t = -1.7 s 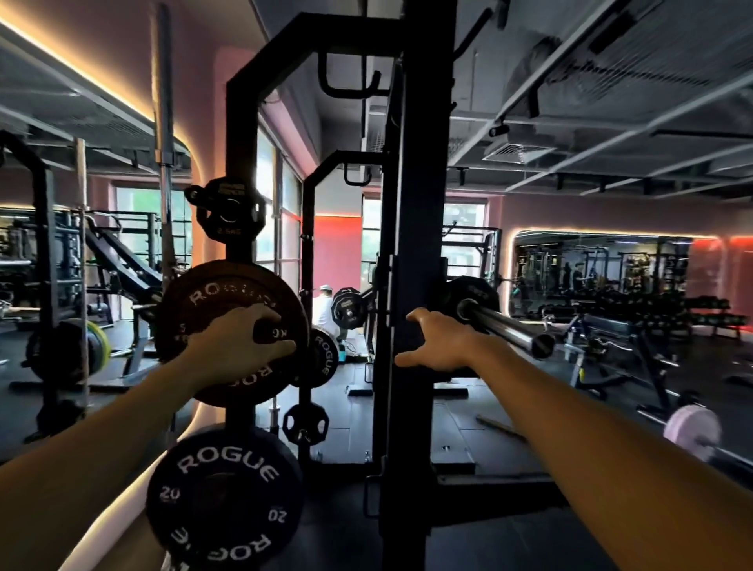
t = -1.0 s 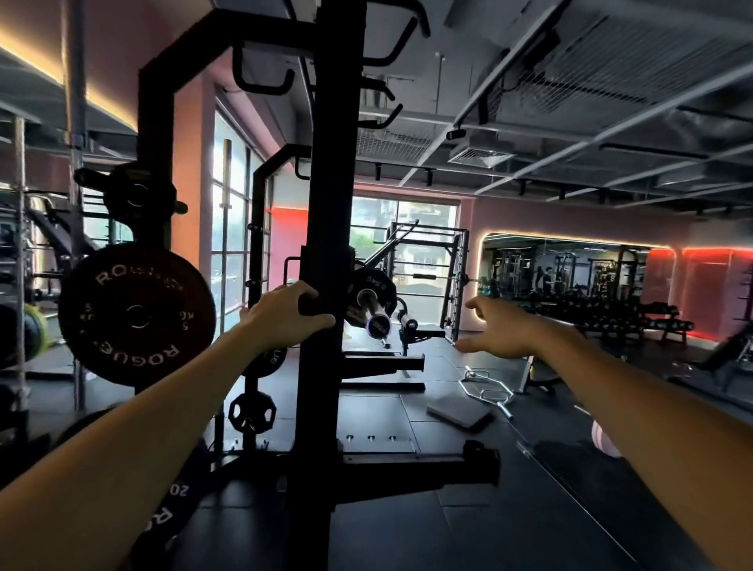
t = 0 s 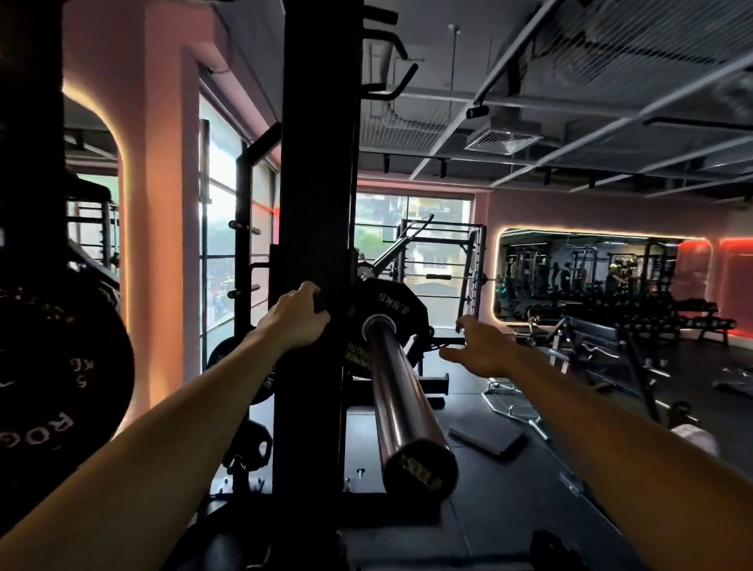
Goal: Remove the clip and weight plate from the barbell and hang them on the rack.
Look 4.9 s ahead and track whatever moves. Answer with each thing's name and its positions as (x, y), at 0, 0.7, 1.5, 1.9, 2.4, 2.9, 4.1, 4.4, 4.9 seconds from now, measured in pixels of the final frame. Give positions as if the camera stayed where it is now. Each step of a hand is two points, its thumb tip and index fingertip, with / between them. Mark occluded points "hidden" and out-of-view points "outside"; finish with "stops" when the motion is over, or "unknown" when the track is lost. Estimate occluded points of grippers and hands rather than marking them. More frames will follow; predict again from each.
black 2.5 kg Hammer Strength plate: (381, 327) (381, 330) (419, 473) (214, 570) hidden outside outside outside outside
left hand: (327, 313)/(316, 287) (343, 310)/(343, 291) (298, 415)/(303, 389) outside unknown
right hand: (438, 351)/(459, 328) (417, 333)/(423, 321) (515, 451)/(506, 408) (394, 502)/(379, 428) outside outside outside outside outside

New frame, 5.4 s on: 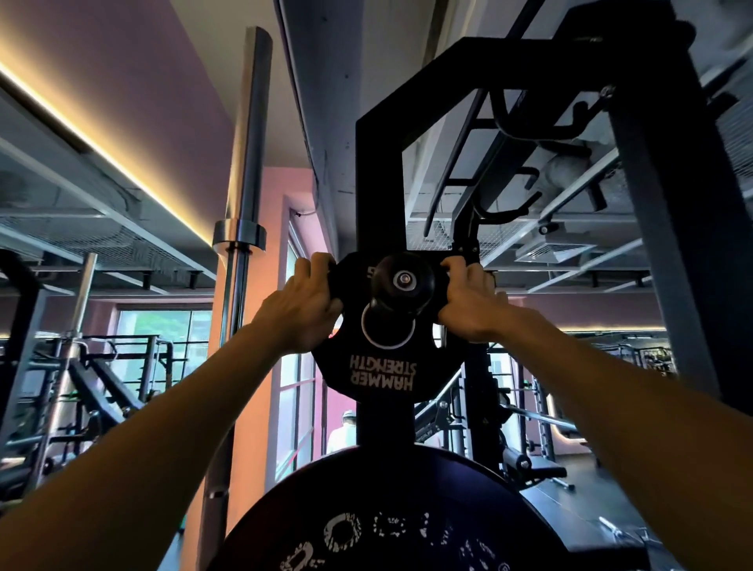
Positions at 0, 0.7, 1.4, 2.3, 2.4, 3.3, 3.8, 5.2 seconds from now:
left hand: (341, 294)/(333, 273) (349, 430)/(334, 377) unknown
right hand: (442, 313)/(440, 266) (472, 427)/(473, 359) outside unknown

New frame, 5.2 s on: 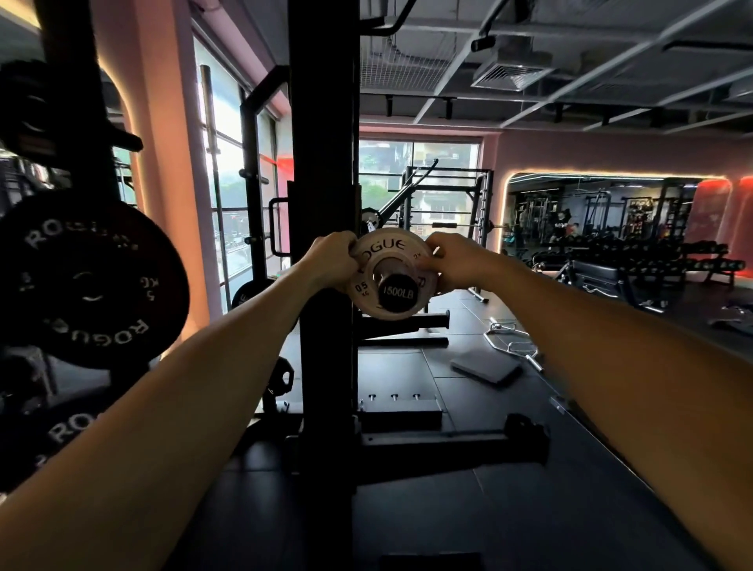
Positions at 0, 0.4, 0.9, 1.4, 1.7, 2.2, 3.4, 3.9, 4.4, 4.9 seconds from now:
small white Rogue plate: (392, 274) (368, 276) outside outside outside outside (15, 92) (75, 119) stops
left hand: (359, 257)/(356, 258) (311, 251)/(311, 239) outside outside outside outside outside (11, 93)/outside (28, 141)/(21, 132) (142, 285)/(174, 269)
right hand: (416, 265)/(422, 260) (412, 262)/(416, 252) outside outside outside outside outside (51, 105)/(62, 100) (81, 141)/(107, 137) (188, 289)/(226, 285)

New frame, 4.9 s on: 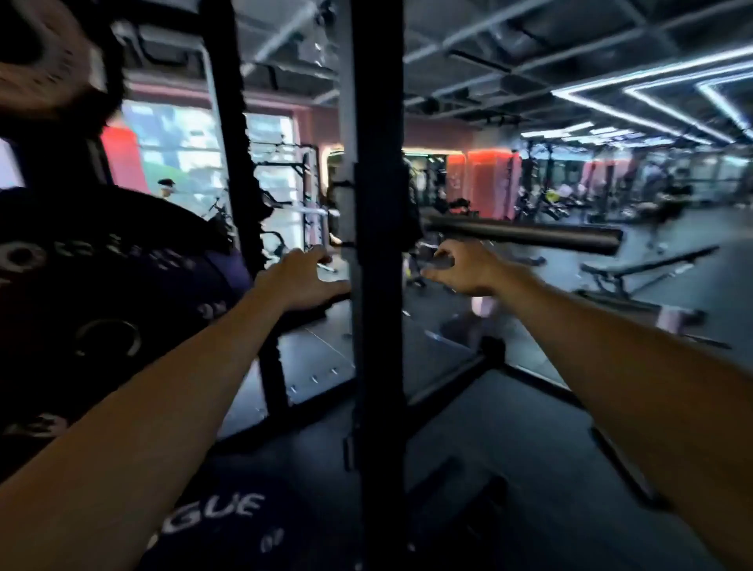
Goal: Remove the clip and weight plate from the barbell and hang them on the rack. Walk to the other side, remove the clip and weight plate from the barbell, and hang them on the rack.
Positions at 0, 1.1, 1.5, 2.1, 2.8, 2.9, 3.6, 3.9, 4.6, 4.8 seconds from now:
left hand: (365, 292)/(339, 271) outside outside outside (679, 496)/(659, 506) (678, 467)/(663, 477) (610, 373)/(604, 384) (575, 363)/(570, 373) (503, 316)/(499, 321) (481, 306)/(478, 311)
right hand: (426, 282)/(442, 270) outside outside outside outside outside (676, 374)/(680, 380) (624, 352)/(626, 356) (527, 311)/(529, 314) (504, 299)/(506, 301)

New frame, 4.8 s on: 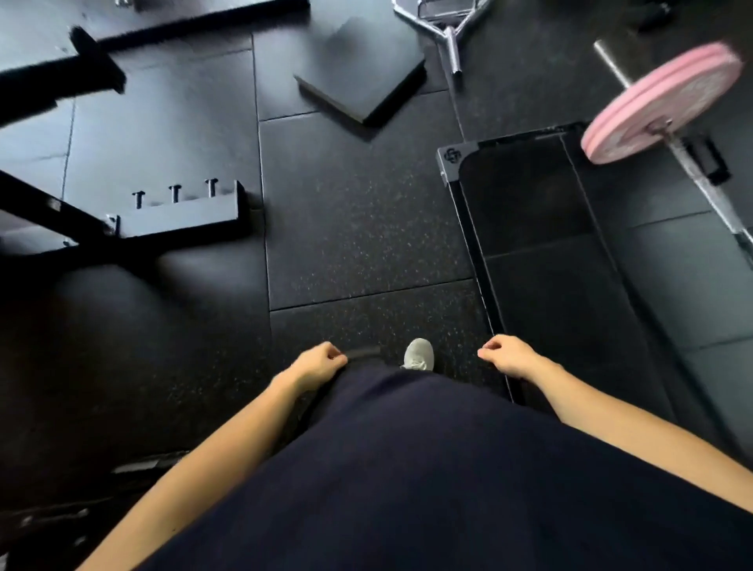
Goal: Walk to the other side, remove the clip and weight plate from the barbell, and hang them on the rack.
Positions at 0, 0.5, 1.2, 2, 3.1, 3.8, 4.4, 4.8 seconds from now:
left hand: (345, 350)/(338, 352) (322, 194)/(320, 205) (264, 24)/(262, 37) outside outside outside outside outside
right hand: (476, 344)/(482, 346) (436, 164)/(440, 169) outside outside outside outside outside outside

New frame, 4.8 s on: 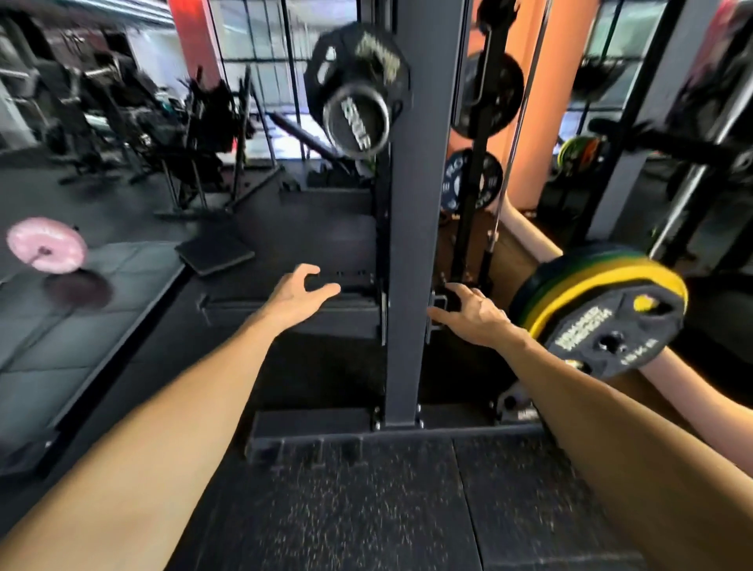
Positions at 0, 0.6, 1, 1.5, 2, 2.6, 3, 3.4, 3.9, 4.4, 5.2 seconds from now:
black barbell collar clip: hidden (358, 76) (358, 76) (364, 75) (367, 92) (365, 99) (361, 105) (359, 115) (282, 156) (111, 188) (160, 210)
left hand: (338, 273)/(319, 261) (291, 41)/(272, 25) (298, 40)/(289, 32) (355, 62)/(354, 61) (354, 67)/(359, 70) (348, 69)/(351, 76) (345, 69)/(349, 78) (337, 63)/(346, 73) (245, 84)/(262, 91) (32, 127)/(67, 124) (140, 204)/(140, 198)
right hand: (426, 298)/(448, 276) (394, 86)/(424, 57) (387, 60)/(412, 66) (366, 44)/(389, 55) (403, 103)/(389, 103) (392, 81)/(385, 91) (388, 107)/(386, 112) (396, 116)/(394, 126) (337, 160)/(368, 182) (158, 182)/(194, 201) (180, 205)/(187, 216)

